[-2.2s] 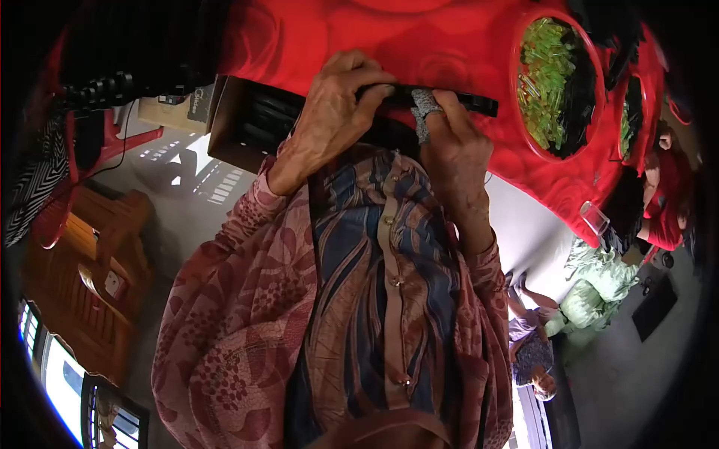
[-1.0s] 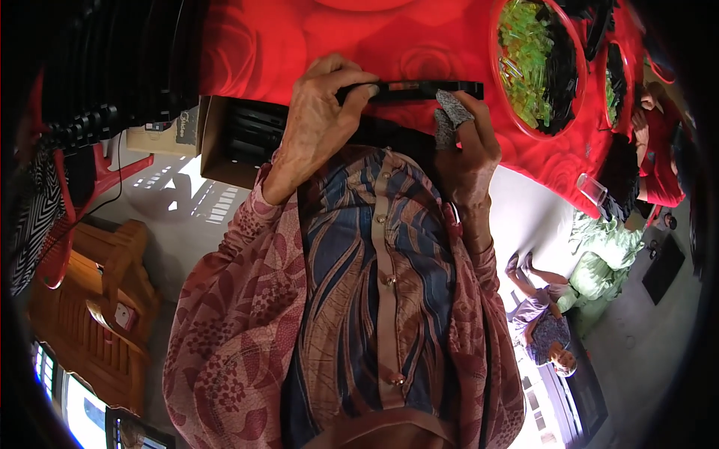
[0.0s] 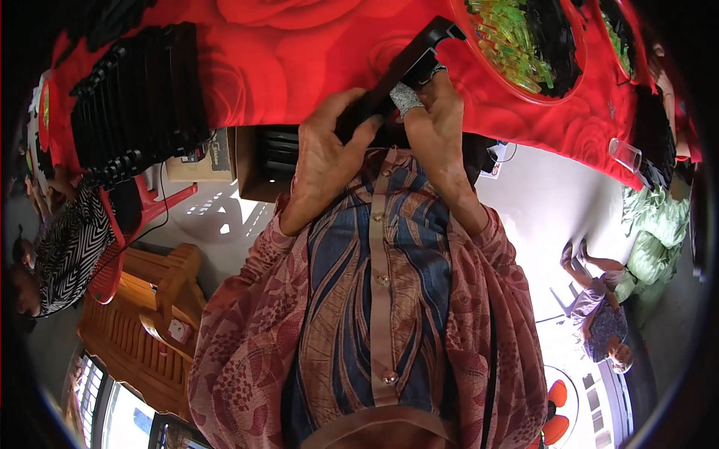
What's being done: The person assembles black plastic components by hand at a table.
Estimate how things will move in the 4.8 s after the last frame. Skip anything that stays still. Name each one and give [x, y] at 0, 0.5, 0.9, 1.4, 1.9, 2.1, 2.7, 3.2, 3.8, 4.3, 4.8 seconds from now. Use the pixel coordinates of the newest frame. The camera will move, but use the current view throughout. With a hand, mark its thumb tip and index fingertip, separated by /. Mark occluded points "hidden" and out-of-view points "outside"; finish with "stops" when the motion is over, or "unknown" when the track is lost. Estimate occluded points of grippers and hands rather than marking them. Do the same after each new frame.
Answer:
black plastic spirit level body: [395, 76] [375, 79] [378, 79] [376, 67] [388, 99] [385, 104] [394, 100] [403, 97] [402, 96] [394, 95] [395, 81]
left hand: [374, 120]/[362, 94] [392, 131]/[384, 124] [348, 98]/[329, 56] [343, 101]/[328, 69] [361, 119]/[359, 93] [362, 120]/[361, 94] [362, 115]/[362, 91] [376, 113]/[388, 100] [370, 105]/[385, 100] [366, 106]/[369, 83] [353, 111]/[374, 79]
right hand: [396, 92]/[405, 70] [410, 100]/[401, 76] [413, 99]/[390, 68] [417, 95]/[405, 71] [425, 131]/[413, 114] [421, 136]/[413, 120] [428, 120]/[421, 106] [434, 126]/[432, 114] [424, 127]/[423, 111] [430, 123]/[431, 116] [435, 100]/[433, 88]

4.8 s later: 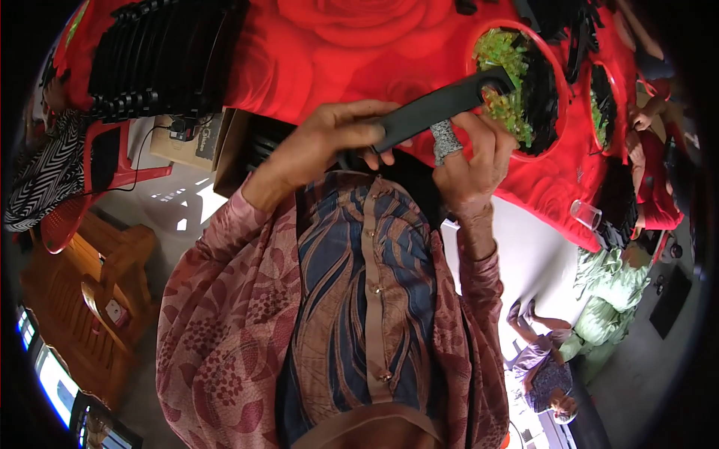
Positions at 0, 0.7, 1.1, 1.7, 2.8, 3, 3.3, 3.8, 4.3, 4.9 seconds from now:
black plastic spirit level body: [418, 116] [436, 118] [426, 112] [438, 127] [425, 115] [423, 114] [419, 121] [410, 134] [405, 124] [388, 105]
left hand: [381, 129]/[398, 110] [401, 151]/[397, 99] [399, 147]/[392, 97] [402, 154]/[402, 104] [399, 150]/[393, 105] [402, 148]/[391, 111] [406, 150]/[400, 123] [400, 166]/[389, 126] [393, 153]/[384, 123] [344, 94]/[371, 113]
right hand: [444, 140]/[447, 129] [428, 150]/[427, 127] [420, 143]/[432, 121] [436, 152]/[422, 127] [417, 145]/[423, 126] [419, 147]/[421, 132] [418, 160]/[418, 148] [439, 167]/[411, 151] [440, 152]/[408, 146] [445, 152]/[458, 135]

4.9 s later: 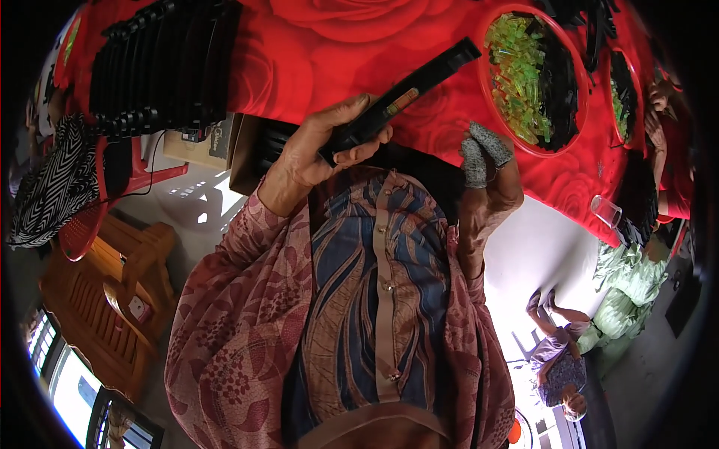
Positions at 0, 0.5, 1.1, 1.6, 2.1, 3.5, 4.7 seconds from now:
black plastic spirit level body: [401, 100] [410, 118] [404, 122] [403, 124] [402, 123] [406, 117] [375, 82]
left hand: [354, 91]/[383, 109] [370, 102]/[394, 113] [384, 137]/[382, 118] [378, 131]/[378, 116] [376, 131]/[375, 117] [377, 115]/[379, 104] [345, 110]/[336, 94]
right hand: [463, 149]/[476, 131] [434, 156]/[445, 145] [432, 155]/[432, 143] [424, 161]/[428, 152] [424, 157]/[428, 149] [457, 163]/[456, 145] [430, 149]/[442, 139]

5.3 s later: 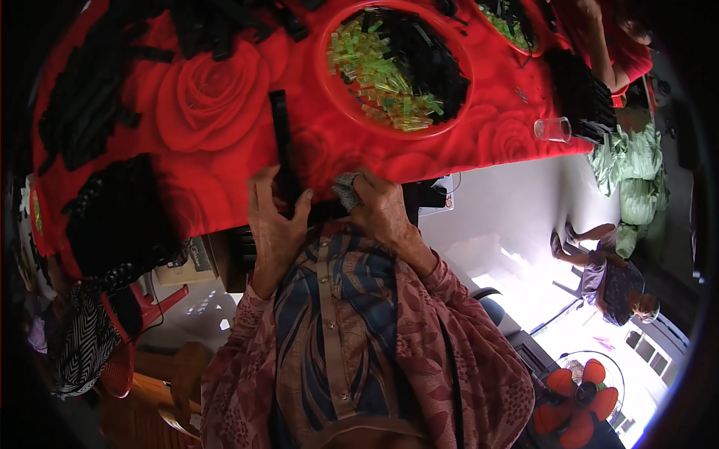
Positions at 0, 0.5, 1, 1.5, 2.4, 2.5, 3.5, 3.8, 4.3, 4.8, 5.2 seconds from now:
black plastic spirit level body: [283, 152] [284, 144] [283, 143] [284, 142] [287, 145] [287, 145] [287, 145] [287, 145] [287, 153] [299, 145] [299, 146]
small black plastic strip: hidden hidden hidden hidden [375, 123] [364, 127] [294, 173] [302, 204] [343, 177] [347, 157] [329, 161]
left hand: [306, 192]/[278, 164] [310, 188]/[279, 154] [311, 186]/[280, 153] [307, 182]/[280, 156] [291, 186]/[276, 168] [304, 186]/[284, 166] [283, 187]/[285, 176] [293, 211]/[295, 203] [307, 188]/[287, 176] [319, 175]/[288, 151] [308, 183]/[284, 158]
right hand: [346, 192]/[351, 185] [347, 187]/[351, 180] [425, 80]/[428, 65] [431, 29]/[428, 19] [400, 100]/[378, 70] [384, 105]/[366, 75] [310, 175]/[307, 155] [309, 206]/[310, 190] [359, 180]/[356, 170] [362, 164]/[365, 153] [341, 158]/[344, 150]

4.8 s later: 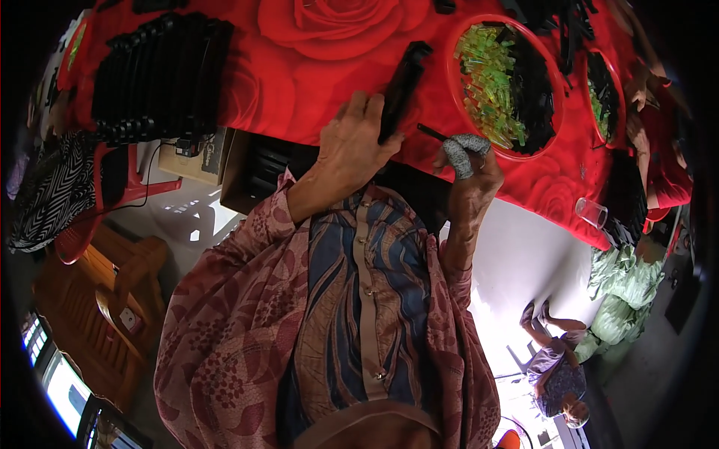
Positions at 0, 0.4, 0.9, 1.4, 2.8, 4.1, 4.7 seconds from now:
black plastic spirit level body: [397, 99] [396, 98] [381, 114] [381, 117] [382, 101] [385, 93] [393, 93]
small black plastic strip: [434, 134] [422, 127] [386, 122] [378, 132] [376, 120] [380, 109] [391, 100]
left hand: [395, 135]/[380, 98] [384, 136]/[371, 102] [368, 149]/[374, 128] [361, 145]/[377, 129] [354, 136]/[373, 109] [373, 117]/[369, 114] [378, 114]/[376, 114]
right hand: [444, 147]/[452, 140] [435, 131]/[440, 126] [405, 112]/[408, 110] [395, 123]/[403, 121] [412, 115]/[413, 111] [404, 119]/[412, 110] [487, 57]/[479, 39]

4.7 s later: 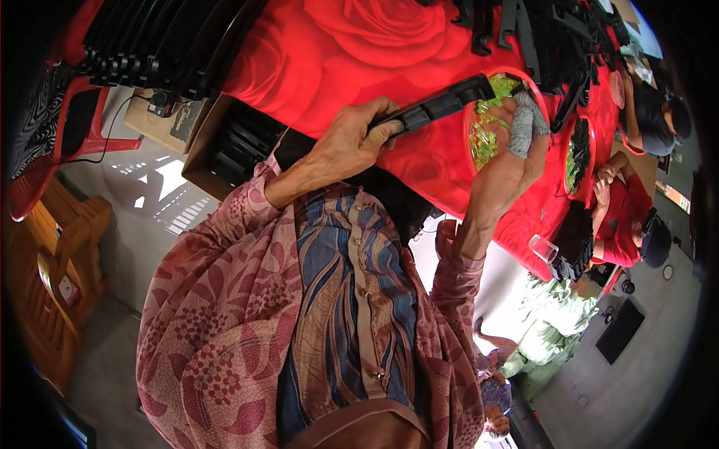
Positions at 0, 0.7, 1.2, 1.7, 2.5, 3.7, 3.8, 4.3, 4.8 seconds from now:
black plastic spirit level body: [420, 114] [440, 142] [436, 142] [438, 148] [445, 154] [442, 111] [436, 102] [413, 111] [415, 120]
small black plastic strip: [413, 119] [431, 149] hidden hidden hidden [436, 118] [430, 110] hidden hidden
left hand: [398, 128]/[394, 127] [417, 152]/[406, 154] [421, 151]/[406, 167] [420, 154]/[412, 168] [430, 156]/[424, 164] [428, 128]/[427, 132] [422, 122]/[418, 125] [403, 125]/[394, 121] [399, 136]/[393, 130]
right hand: [518, 116]/[515, 98] [489, 102]/[490, 98] [474, 97]/[473, 106] [474, 114]/[475, 114] [487, 125]/[483, 122] [484, 121]/[504, 106] [460, 133]/[484, 116] [404, 143]/[416, 129] [405, 156]/[415, 145]

